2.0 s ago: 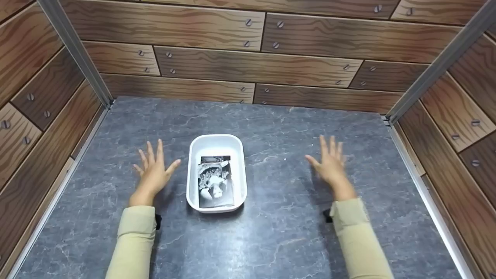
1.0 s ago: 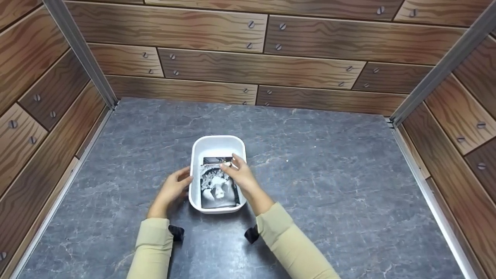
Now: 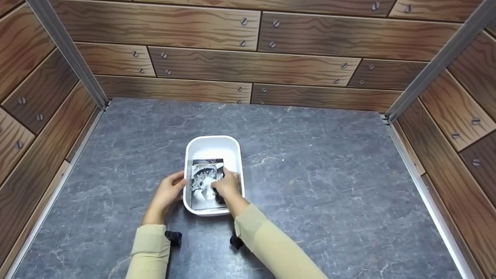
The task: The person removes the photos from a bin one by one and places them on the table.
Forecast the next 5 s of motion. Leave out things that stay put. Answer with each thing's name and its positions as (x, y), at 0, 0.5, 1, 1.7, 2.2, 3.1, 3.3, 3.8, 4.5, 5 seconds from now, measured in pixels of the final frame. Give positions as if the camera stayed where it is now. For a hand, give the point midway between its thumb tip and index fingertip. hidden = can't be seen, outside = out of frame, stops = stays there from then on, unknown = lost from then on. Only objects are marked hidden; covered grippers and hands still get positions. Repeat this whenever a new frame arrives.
black-and-white portrait photo: (208, 187) (208, 185) (207, 183) (255, 134) (268, 146) stops
right hand: (227, 179) (229, 176) (226, 173) (272, 136) (283, 147) (284, 144) (289, 136) (260, 136) (228, 172) (225, 178)

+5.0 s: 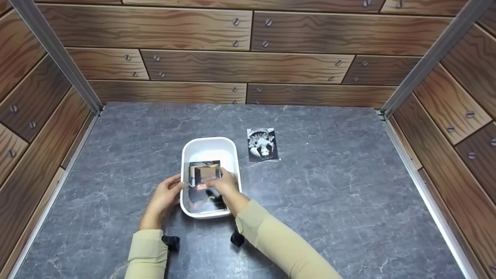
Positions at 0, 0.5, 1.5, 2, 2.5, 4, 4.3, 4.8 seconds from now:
warm brown and red color photo: (206, 187) (205, 187) (206, 184) (206, 181) (204, 178) (297, 146) stops
right hand: (223, 179) (223, 178) (222, 175) (223, 173) (222, 170) (309, 144) stops

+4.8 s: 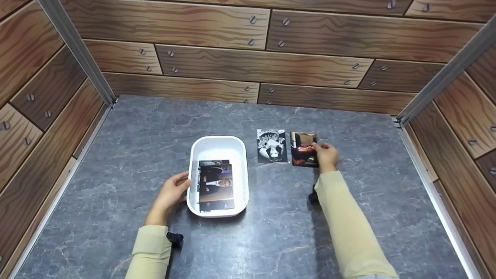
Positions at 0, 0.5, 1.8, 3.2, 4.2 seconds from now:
right hand: (323, 147) (302, 129) (232, 176) (232, 174) (231, 172)

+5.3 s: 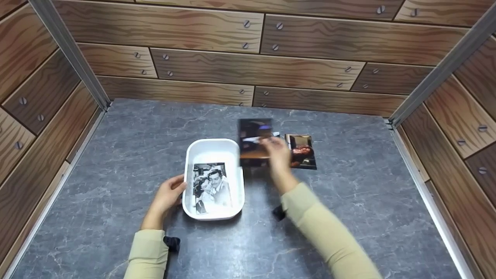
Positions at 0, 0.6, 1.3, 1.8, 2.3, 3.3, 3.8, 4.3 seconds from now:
dark color photo of a man in a suit: (256, 143) (332, 148) (332, 156) stops
right hand: (273, 144) (348, 149) (349, 159) (349, 157) (353, 149) (242, 153) (225, 174) (225, 177)

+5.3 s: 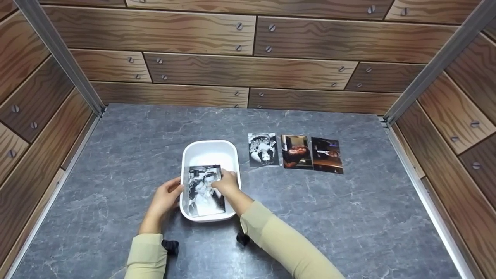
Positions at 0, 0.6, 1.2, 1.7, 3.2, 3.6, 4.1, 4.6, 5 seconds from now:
black-and-white photo of a couple: (206, 190) (207, 189) (210, 169) (293, 136) (361, 169) stops
right hand: (226, 179) (226, 178) (232, 165) (308, 138) (379, 161) (341, 129) (261, 143) (222, 173) (222, 180)

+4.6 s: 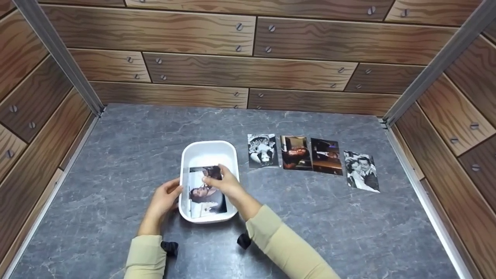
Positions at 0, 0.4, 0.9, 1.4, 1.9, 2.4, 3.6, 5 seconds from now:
color portrait photo with white background: (207, 191) (206, 191) (205, 192) (205, 192) (206, 190) (229, 166) (277, 198) (277, 198)
right hand: (221, 174) (221, 181) (223, 182) (224, 182) (224, 179) (251, 163) (295, 194) (227, 176)

